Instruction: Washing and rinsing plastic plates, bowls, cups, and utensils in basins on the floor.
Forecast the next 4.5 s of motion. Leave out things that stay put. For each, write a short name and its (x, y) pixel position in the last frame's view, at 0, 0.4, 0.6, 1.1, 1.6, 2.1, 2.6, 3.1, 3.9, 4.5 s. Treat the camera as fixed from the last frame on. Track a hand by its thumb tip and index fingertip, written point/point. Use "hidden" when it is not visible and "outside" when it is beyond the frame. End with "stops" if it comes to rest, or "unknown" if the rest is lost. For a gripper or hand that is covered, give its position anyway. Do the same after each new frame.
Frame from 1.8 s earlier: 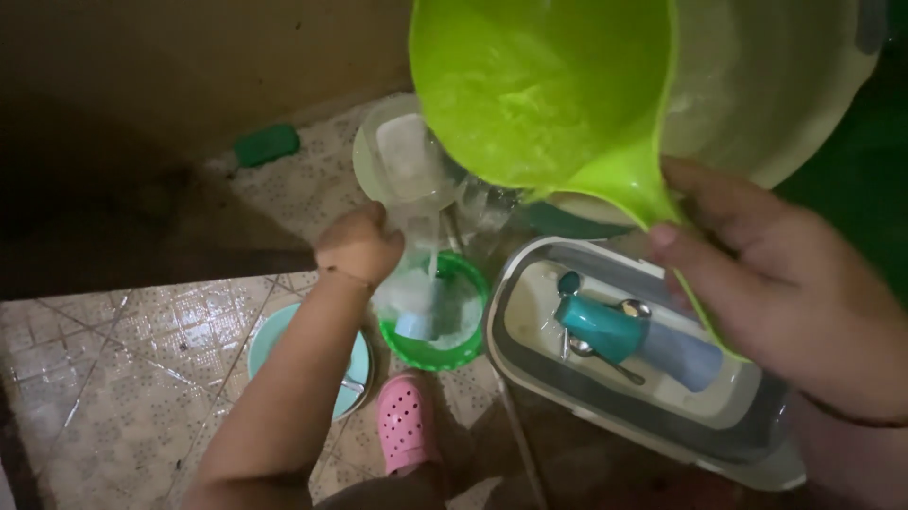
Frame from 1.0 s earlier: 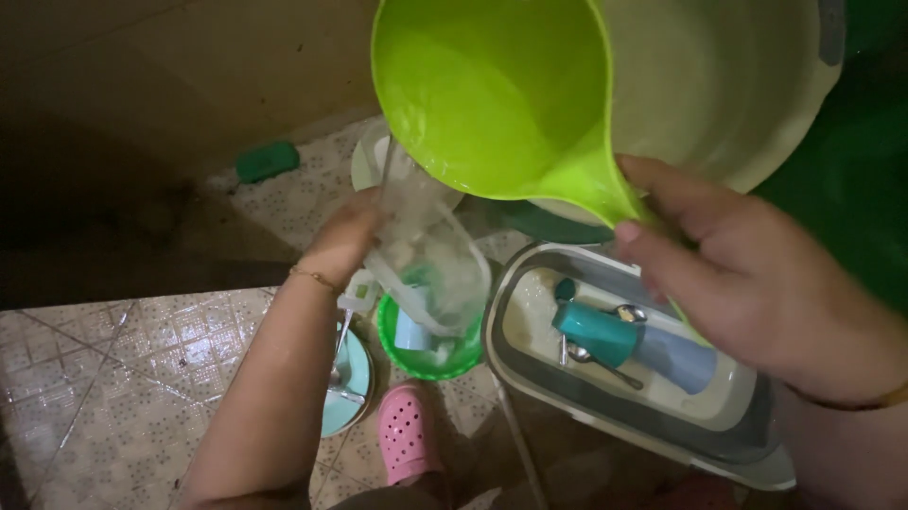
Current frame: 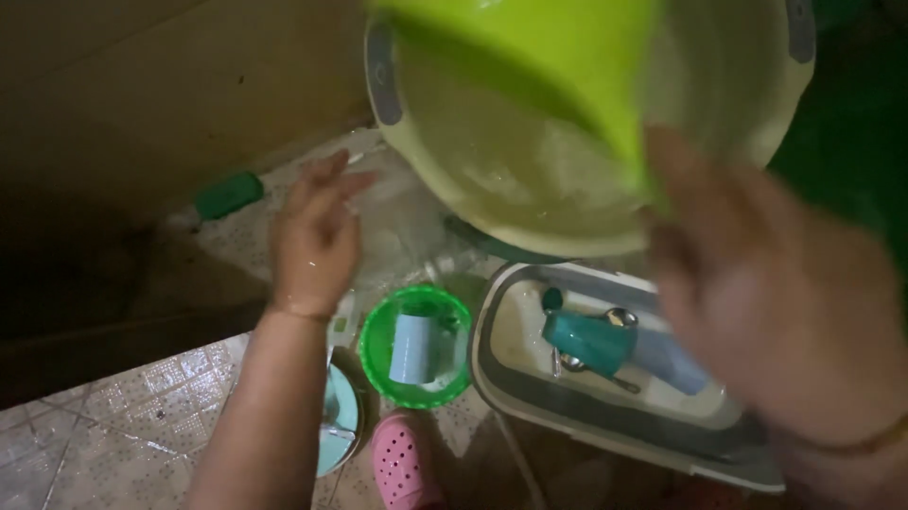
lime green water dipper: (532, 57) (558, 73) (459, 93) (500, 101) (641, 68) (647, 38) (503, 57) (462, 58) (400, 84) (579, 40)
clear oblong plastic container: (394, 227) (401, 250) (416, 256) (414, 273) (572, 335) (549, 340) stops
clear square plastic container: (368, 185) (368, 185) (368, 185) (368, 185) (368, 185) (368, 185) (395, 204) (334, 189) (373, 224) (571, 332)
left hand: (354, 225)/(373, 188) (343, 222)/(349, 200) (356, 225)/(365, 202) (393, 276)/(412, 253) (535, 391)/(550, 380) (408, 247)/(408, 226) (401, 234)/(387, 225) (368, 256)/(380, 238) (363, 212)/(371, 197) (540, 361)/(560, 342)
right hand: (643, 252)/(626, 154) (654, 209)/(669, 131) (613, 225)/(616, 145) (649, 225)/(636, 148) (726, 184)/(732, 118) (728, 189)/(726, 172) (625, 190)/(614, 137) (585, 189)/(579, 118) (541, 239)/(523, 154) (669, 156)/(673, 113)

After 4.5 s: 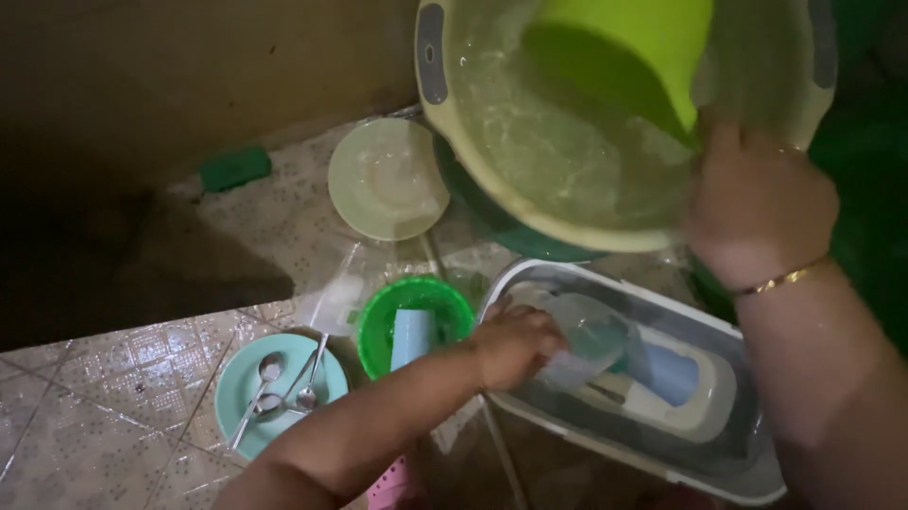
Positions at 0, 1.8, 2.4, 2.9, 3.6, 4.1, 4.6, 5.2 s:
lime green water dipper: (624, 54) hidden outside (635, 6) (601, 17) (608, 32) outside outside
clear square plastic container: (582, 343) (618, 339) stops
round clear lid with orange rim: (397, 177) (383, 173) (395, 159) (359, 128) (381, 173) (542, 290) (535, 324) (525, 367)
tall clear plastic container with label: (340, 288) (340, 288) (340, 288) (340, 288) (340, 288) (340, 288) (340, 288) (368, 178)
left hand: (543, 370)/(565, 352) (377, 187)/(372, 162) (379, 178)/(373, 141) (334, 150)/(316, 116) (355, 200)/(363, 196) (479, 332)/(492, 319) (417, 278)/(413, 264) (397, 263)/(390, 236)

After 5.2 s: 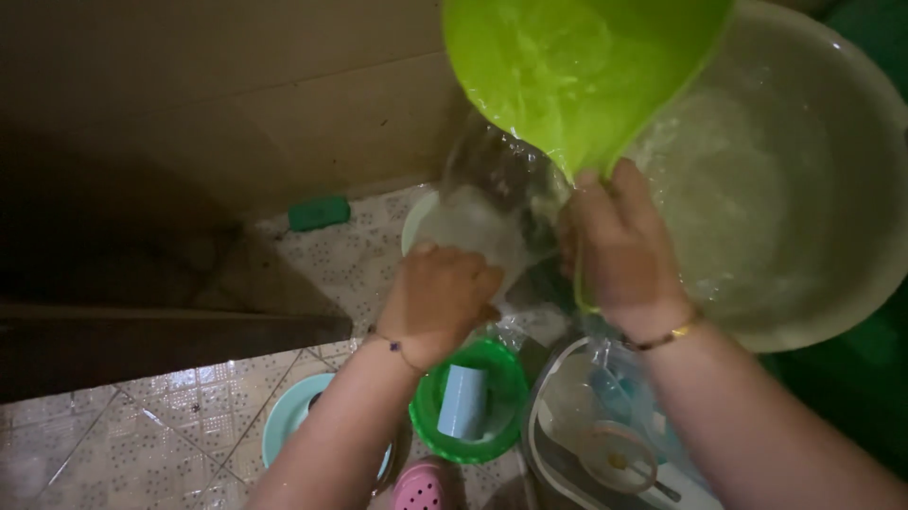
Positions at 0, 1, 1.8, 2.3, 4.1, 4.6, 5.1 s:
lime green water dipper: (582, 68) (582, 100) (696, 177) (674, 161) hidden hidden hidden
tall clear plastic container with label: (471, 241) (466, 246) (575, 462) (649, 497) hidden hidden hidden
metal spoon: hidden hidden hidden hidden (521, 178) (517, 201) (498, 187)
left hand: (481, 321)/(480, 295) (442, 246)/(430, 224) (562, 375)/(565, 364) (593, 457)/(610, 432) (505, 190)/(499, 185) (499, 197)/(493, 193) (487, 207)/(485, 193)
right hand: (584, 182)/(580, 189) (652, 216)/(670, 178) (740, 232)/(759, 222) (720, 233)/(742, 225) unknown

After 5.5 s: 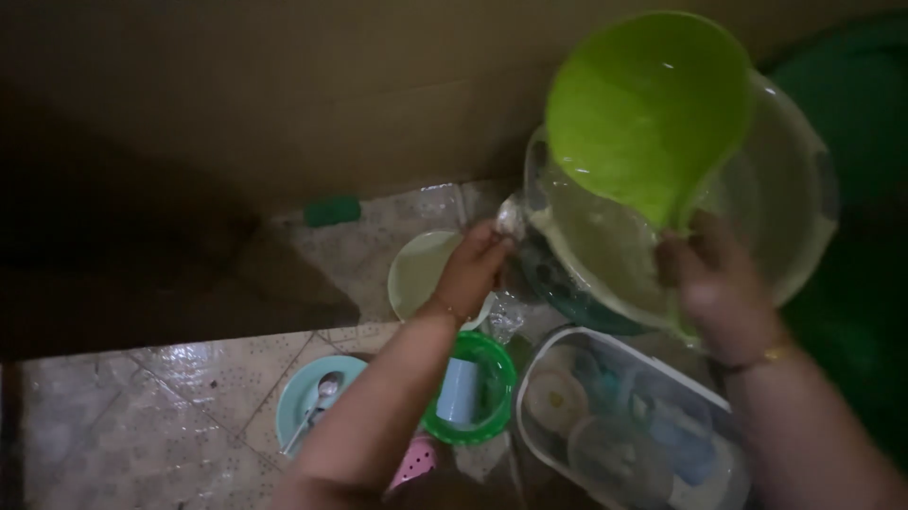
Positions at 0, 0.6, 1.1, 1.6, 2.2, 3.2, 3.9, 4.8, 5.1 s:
lime green water dipper: (650, 113) (586, 184) (614, 213) (726, 216) (631, 157) (649, 161) (716, 156) (541, 154) (510, 169)
metal spoon: (508, 220) (496, 223) (512, 357) hidden hidden hidden hidden hidden hidden
pale green plate: (437, 279) (437, 279) (437, 279) (437, 279) (437, 279) (436, 287) (434, 285) (478, 221) (467, 240)
left hand: (504, 250)/(510, 230) (501, 228)/(499, 232) (540, 291)/(550, 302) (559, 385)/(569, 366) (404, 291)/(384, 271) (386, 304)/(370, 303) (396, 301)/(384, 295) (459, 243)/(473, 208) (444, 230)/(457, 209)
right hand: (665, 240)/(662, 232) (648, 266)/(646, 250) (690, 280)/(680, 291) (770, 284)/(766, 279) (673, 267)/(659, 263) (670, 272)/(656, 279) (765, 265)/(774, 255) (545, 199)/(537, 205) (566, 239)/(580, 220)

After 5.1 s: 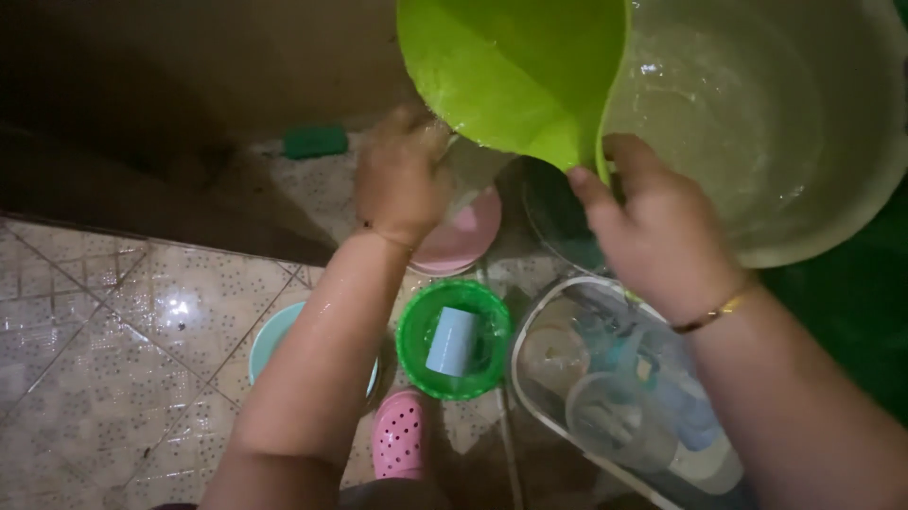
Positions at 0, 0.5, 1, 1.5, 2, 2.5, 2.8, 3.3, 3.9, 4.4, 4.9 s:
lime green water dipper: (518, 74) (547, 79) (850, 85) (732, 118) (676, 116) (692, 105) (686, 110) (571, 84) (750, 90) (666, 103) (742, 124)
pale green plate: (461, 170) (490, 165) (675, 309) (599, 372) stops
pink plate: (454, 224) (454, 224) (454, 224) (454, 224) (454, 224) (444, 209) (435, 220) (470, 186) (458, 217) (489, 183) (598, 359)
left hand: (436, 162)/(451, 135) (437, 163)/(468, 138) (564, 316)/(607, 289) (560, 419)/(579, 407) (466, 274)/(455, 250) (446, 303)/(434, 265) (418, 267)/(399, 237) (424, 193)/(422, 176) (436, 221)/(462, 209) (486, 195)/(511, 176) (596, 412)/(631, 392)
right hand: (587, 168)/(605, 145) (638, 211)/(672, 159) (814, 176)/(833, 150) (794, 212)/(780, 232) (747, 245)/(729, 268) (759, 249)/(741, 261) (749, 252)/(725, 252) (665, 235)/(669, 195) (782, 210)/(800, 190) (765, 197)/(757, 181) (811, 261)/(797, 293)

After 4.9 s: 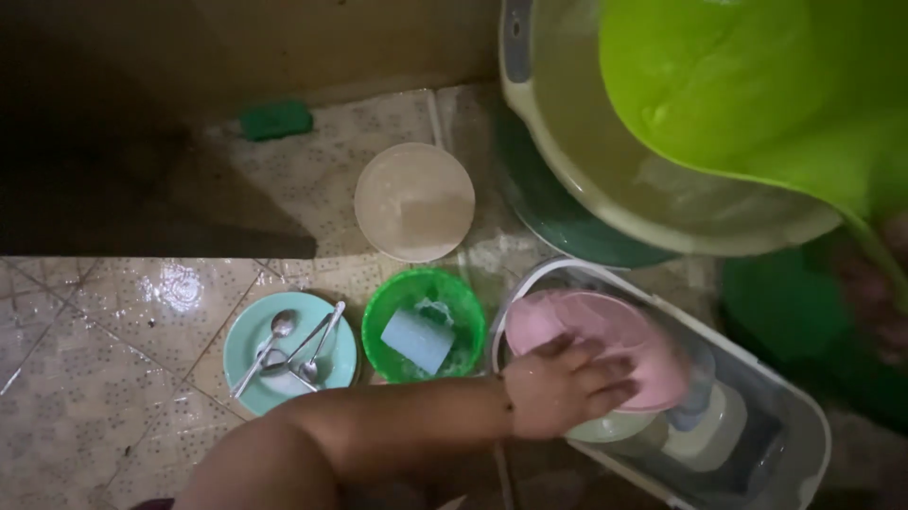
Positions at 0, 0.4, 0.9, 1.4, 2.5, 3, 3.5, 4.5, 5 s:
lime green water dipper: (752, 92) (707, 80) (571, 35) (780, 28) (692, 61) (715, 82) (795, 73) (614, 33) outside
beige plate: (414, 201) (414, 201) (464, 170) (437, 197) (577, 124) (712, 233) (599, 322) stops
beige plate: hidden hidden hidden hidden (503, 179) (503, 179) (503, 179) (443, 177) (458, 131)
left hand: (593, 399)/(629, 378) (436, 253)/(430, 245) (391, 220)/(375, 211) (377, 226)/(363, 217) (439, 190)/(490, 143) (551, 317)/(586, 279) (552, 388)/(598, 362) (398, 197)/(388, 182) (418, 183)/(419, 152)
right hand: (820, 240)/(802, 272) (801, 230)/(790, 252) (677, 209)/(695, 142) (808, 174)/(808, 168) (785, 180)/(749, 167) (827, 211)/(782, 197) outside/(891, 220) (719, 162)/(698, 120) (706, 171)/(712, 109)

